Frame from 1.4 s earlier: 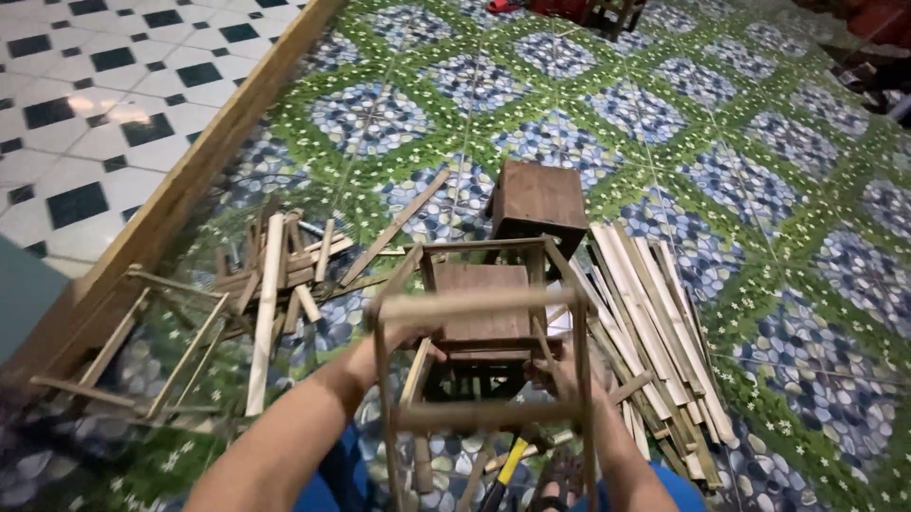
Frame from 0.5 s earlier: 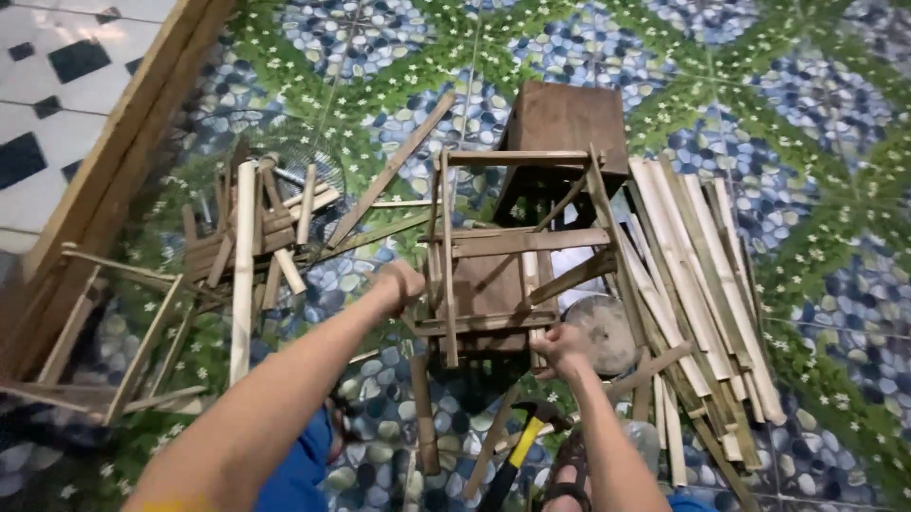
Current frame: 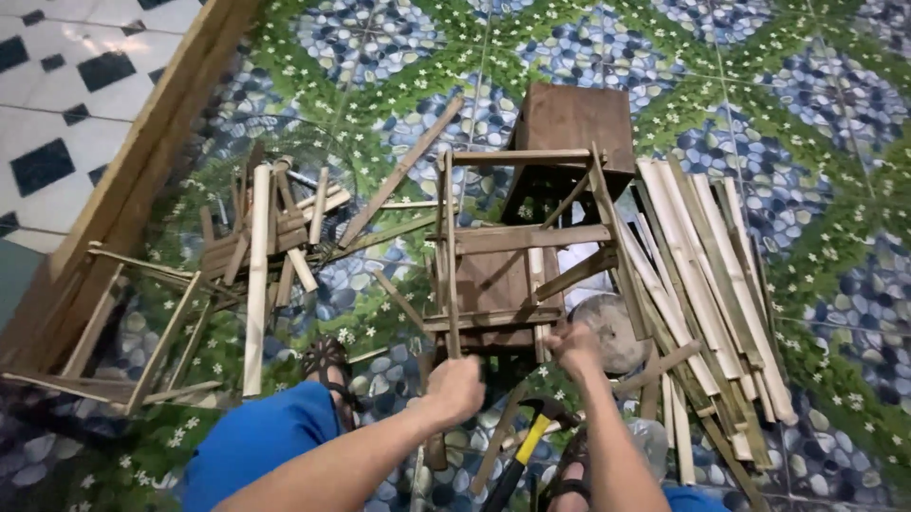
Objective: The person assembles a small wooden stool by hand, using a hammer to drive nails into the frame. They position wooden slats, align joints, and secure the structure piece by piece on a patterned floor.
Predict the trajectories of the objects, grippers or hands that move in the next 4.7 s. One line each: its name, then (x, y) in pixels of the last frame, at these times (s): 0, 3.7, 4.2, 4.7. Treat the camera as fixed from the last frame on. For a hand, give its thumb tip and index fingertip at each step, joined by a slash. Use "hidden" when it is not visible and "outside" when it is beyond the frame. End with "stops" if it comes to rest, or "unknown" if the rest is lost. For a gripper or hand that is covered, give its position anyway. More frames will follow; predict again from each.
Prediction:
wooden slat stool frame: (521, 253) (532, 262) (530, 259) (537, 245)
claw hammer with yellow and black handle: (528, 444) (565, 375) (562, 373) (584, 403)
left hand: (470, 382)/(467, 376) (532, 326)/(527, 304) (528, 322)/(524, 302) (508, 361)/(505, 334)
right hand: (548, 341)/(561, 350) (551, 397)/(552, 410) (549, 397)/(548, 410) (573, 420)/(580, 437)

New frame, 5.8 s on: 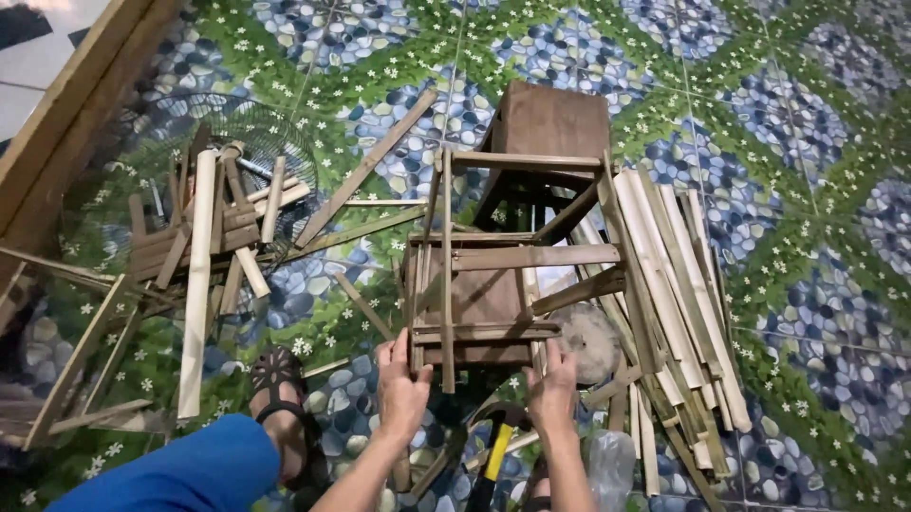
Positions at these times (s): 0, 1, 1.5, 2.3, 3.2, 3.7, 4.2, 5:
left hand: (426, 370)/(404, 328) (433, 356)/(412, 332) (433, 355)/(409, 336) (424, 342)/(413, 333) (427, 355)/(417, 332) (427, 354)/(411, 326) (414, 349)/(407, 326) (404, 351)/(419, 342)
right hand: (533, 372)/(549, 339) (456, 338)/(453, 325) (455, 346)/(449, 329) (458, 344)/(458, 327) (539, 364)/(568, 335) (531, 366)/(562, 342) (528, 368)/(567, 340) (534, 360)/(565, 340)

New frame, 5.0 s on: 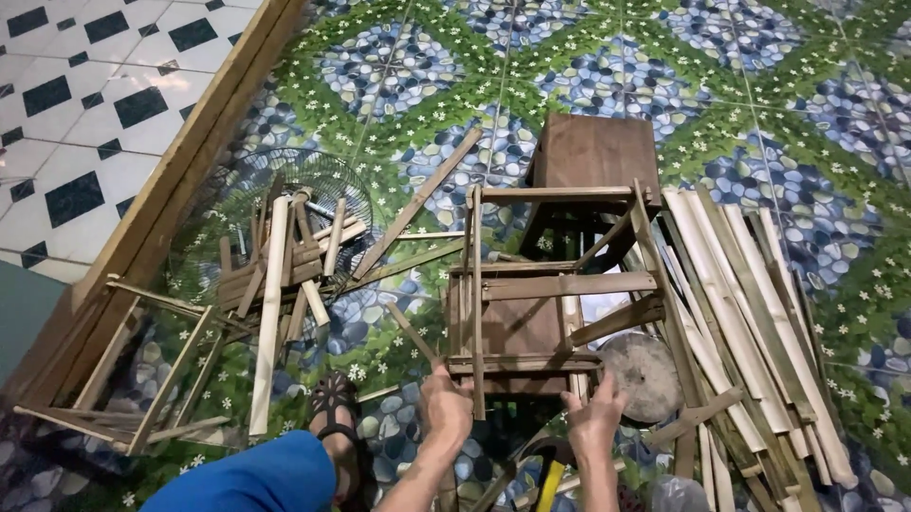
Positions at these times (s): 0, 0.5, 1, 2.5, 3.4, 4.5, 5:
wooden slat stool frame: (549, 292) (548, 287) (546, 287) (533, 282) (568, 277) (555, 270) (556, 271)
claw hammer with yellow and black handle: (548, 488) (548, 488) (548, 488) (542, 482) (548, 468) (495, 403) (497, 397)
left hand: (443, 375)/(457, 367) (440, 363)/(463, 371) (446, 358)/(467, 366) (451, 378)/(444, 358) (463, 357)/(460, 343) (441, 345)/(461, 345) (445, 342)/(460, 340)
right hand: (572, 386)/(606, 365) (577, 385)/(612, 370) (570, 390)/(595, 367) outside (545, 493)/(553, 482) (498, 436)/(514, 428) (503, 425)/(516, 423)

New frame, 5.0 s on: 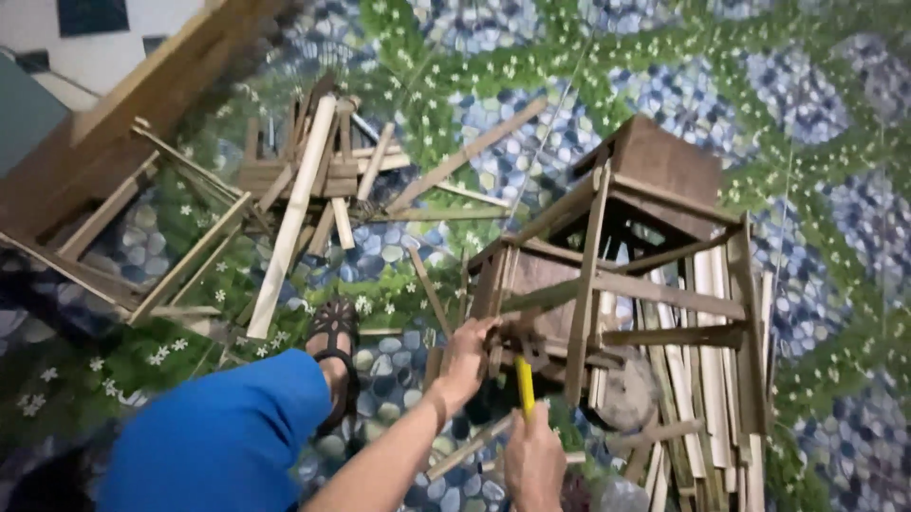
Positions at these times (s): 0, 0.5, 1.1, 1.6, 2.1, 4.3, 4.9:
wooden slat stool frame: (633, 290) (636, 288) (631, 287) (621, 288) (601, 298) (615, 292) (626, 299)
claw hammer with yellow and black handle: (525, 390) (535, 395) (529, 396) (510, 459) (496, 509) (495, 498) (491, 459)
left hand: (494, 322)/(502, 322) (492, 328)/(507, 320) (487, 317)/(496, 323) (491, 337)/(496, 323) (497, 358)/(483, 323) (469, 362)/(470, 374) (476, 353)/(472, 341)

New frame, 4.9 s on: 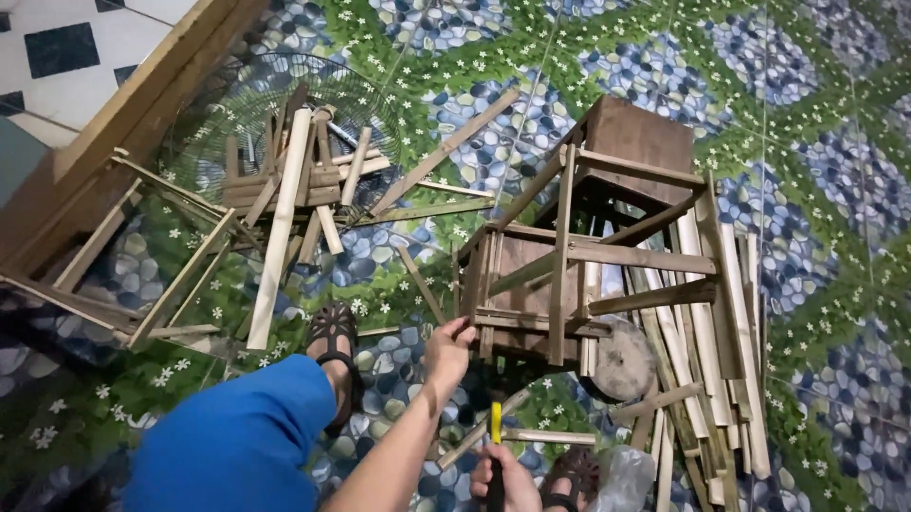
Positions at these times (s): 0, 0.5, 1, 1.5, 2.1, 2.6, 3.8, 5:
wooden slat stool frame: (605, 262) (604, 257) (605, 250) (609, 246) (610, 247) (612, 244) (624, 250) (615, 258)
claw hammer with yellow and black handle: (495, 430) (480, 418) (478, 409) (483, 422) (476, 432) (482, 442) (492, 399) (508, 439)
left hand: (469, 331)/(465, 320) (470, 325)/(465, 320) (470, 321)/(465, 316) (476, 319)/(469, 312) (472, 324)/(467, 303) (471, 319)/(454, 297) (479, 306)/(476, 295) (481, 310)/(478, 304)
right hand: (490, 441)/(485, 447) (484, 446)/(470, 444) (483, 437)/(472, 442) (481, 429)/(483, 439) (475, 437)/(478, 448) (484, 445)/(479, 454) (497, 413)/(491, 418) (543, 435)/(545, 439)

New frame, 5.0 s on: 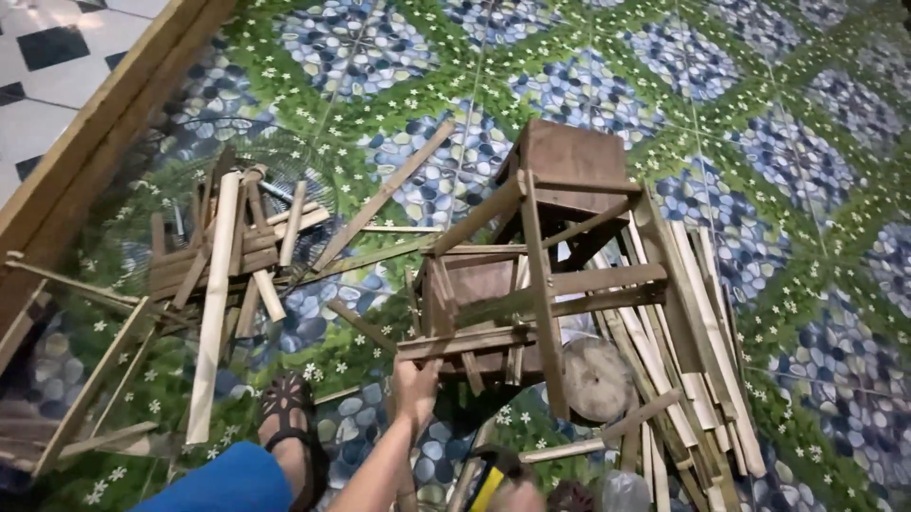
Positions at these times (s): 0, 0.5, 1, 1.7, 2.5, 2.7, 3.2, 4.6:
wooden slat stool frame: (562, 287) (550, 276) (543, 263) (543, 264) (550, 260) (550, 260) (548, 258) (524, 280)
left hand: (436, 361)/(433, 354) (476, 358)/(429, 344) (465, 368)/(443, 342) (440, 370)/(440, 354) (442, 370)/(442, 352) (442, 371)/(439, 354) (439, 364)/(434, 348) (431, 371)/(435, 357)
right hand: (521, 482)/(524, 484) (521, 361)/(534, 350) (546, 358)/(563, 354) (531, 337)/(534, 328) (471, 352)/(464, 335) stops

